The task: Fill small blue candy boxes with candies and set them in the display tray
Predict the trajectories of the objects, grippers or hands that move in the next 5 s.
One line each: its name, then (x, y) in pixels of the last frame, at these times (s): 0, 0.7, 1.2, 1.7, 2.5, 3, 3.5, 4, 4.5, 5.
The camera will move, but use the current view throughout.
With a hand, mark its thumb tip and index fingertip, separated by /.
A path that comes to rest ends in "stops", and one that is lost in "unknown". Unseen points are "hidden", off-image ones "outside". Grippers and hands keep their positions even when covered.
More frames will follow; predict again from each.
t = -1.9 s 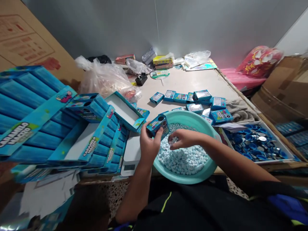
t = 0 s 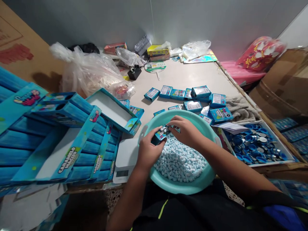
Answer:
small blue candy box: (161, 135) (162, 134) (161, 133) (124, 138) (124, 151) (126, 150) (126, 150) (123, 147) (133, 135) (132, 133)
handful of pale blue candies: (168, 128) (176, 124) hidden hidden hidden hidden hidden hidden hidden hidden
left hand: (165, 138)/(162, 127) (166, 138)/(163, 127) (166, 137)/(162, 126) (127, 144)/(115, 140) (122, 162)/(117, 161) (193, 171)/(192, 168) (174, 162)/(174, 161) (127, 148)/(109, 141) (140, 145)/(147, 127) (137, 145)/(149, 132)
right hand: (169, 128)/(165, 130) (172, 124)/(171, 127) (172, 122)/(169, 119) (171, 126)/(166, 125) (171, 144)/(169, 142) (178, 154)/(171, 154) (176, 155)/(174, 154) (174, 156)/(171, 153) stops

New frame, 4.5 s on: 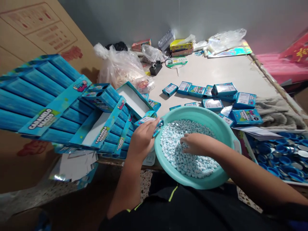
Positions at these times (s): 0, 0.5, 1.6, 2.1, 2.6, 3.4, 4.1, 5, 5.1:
small blue candy box: (149, 123) (148, 121) (140, 136) (140, 136) (143, 133) (143, 132) (148, 127) (143, 135) (143, 135)
left hand: (154, 132)/(162, 117) (151, 132)/(163, 122) (117, 142)/(115, 136) (117, 143)/(117, 137) (148, 135)/(138, 126) (146, 135)/(143, 125) (148, 132)/(148, 122) (193, 164)/(193, 163) (193, 165)/(192, 160)
right hand: (184, 151)/(181, 145) (183, 149)/(181, 144) (184, 151)/(183, 145) (186, 150)/(184, 146) (186, 150)/(184, 146) (185, 149)/(183, 145) (184, 147)/(182, 143) (191, 149)/(186, 147) (191, 148)/(186, 147)

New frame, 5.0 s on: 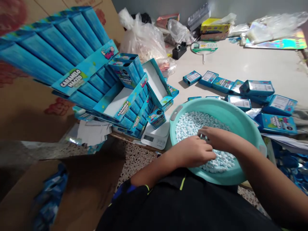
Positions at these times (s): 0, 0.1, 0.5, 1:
left hand: (208, 156)/(207, 155) (205, 157)/(204, 152) (199, 155)/(201, 150) (171, 115)/(165, 107)

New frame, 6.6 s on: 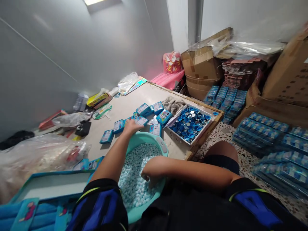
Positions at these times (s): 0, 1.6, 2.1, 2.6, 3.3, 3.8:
small blue candy box: (141, 121) (94, 186) (97, 182) (100, 178) (110, 172) (109, 173)
left hand: (144, 127)/(136, 121) (119, 173)/(97, 177) unknown

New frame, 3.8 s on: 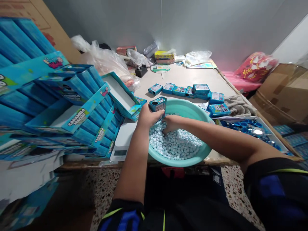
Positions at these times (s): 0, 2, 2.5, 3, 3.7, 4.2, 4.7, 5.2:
small blue candy box: (158, 107) (182, 117) (180, 118) (166, 103) (160, 118) stops
handful of pale blue candies: hidden hidden hidden (161, 131) (170, 99) (168, 101) (166, 105) (165, 103)
left hand: (165, 111)/(160, 106) (172, 117)/(173, 111) (185, 113)/(177, 116) (173, 108)/(165, 98) (164, 121)/(163, 112) (164, 122)/(164, 113) (164, 121)/(164, 113) (163, 119)/(163, 111)
right hand: (164, 134)/(162, 124) (161, 145)/(150, 138) unknown

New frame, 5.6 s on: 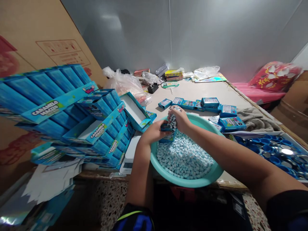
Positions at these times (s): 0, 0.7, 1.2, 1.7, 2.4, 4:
left hand: (172, 133)/(171, 125) (171, 132)/(168, 123) (171, 130)/(168, 123) (170, 132)/(170, 125) (171, 131)/(165, 124) (170, 128)/(164, 118)
right hand: (169, 112)/(172, 111) (169, 112)/(173, 111) (170, 108)/(173, 111) (170, 108)/(172, 112) (171, 105)/(172, 112) (168, 105)/(164, 119)

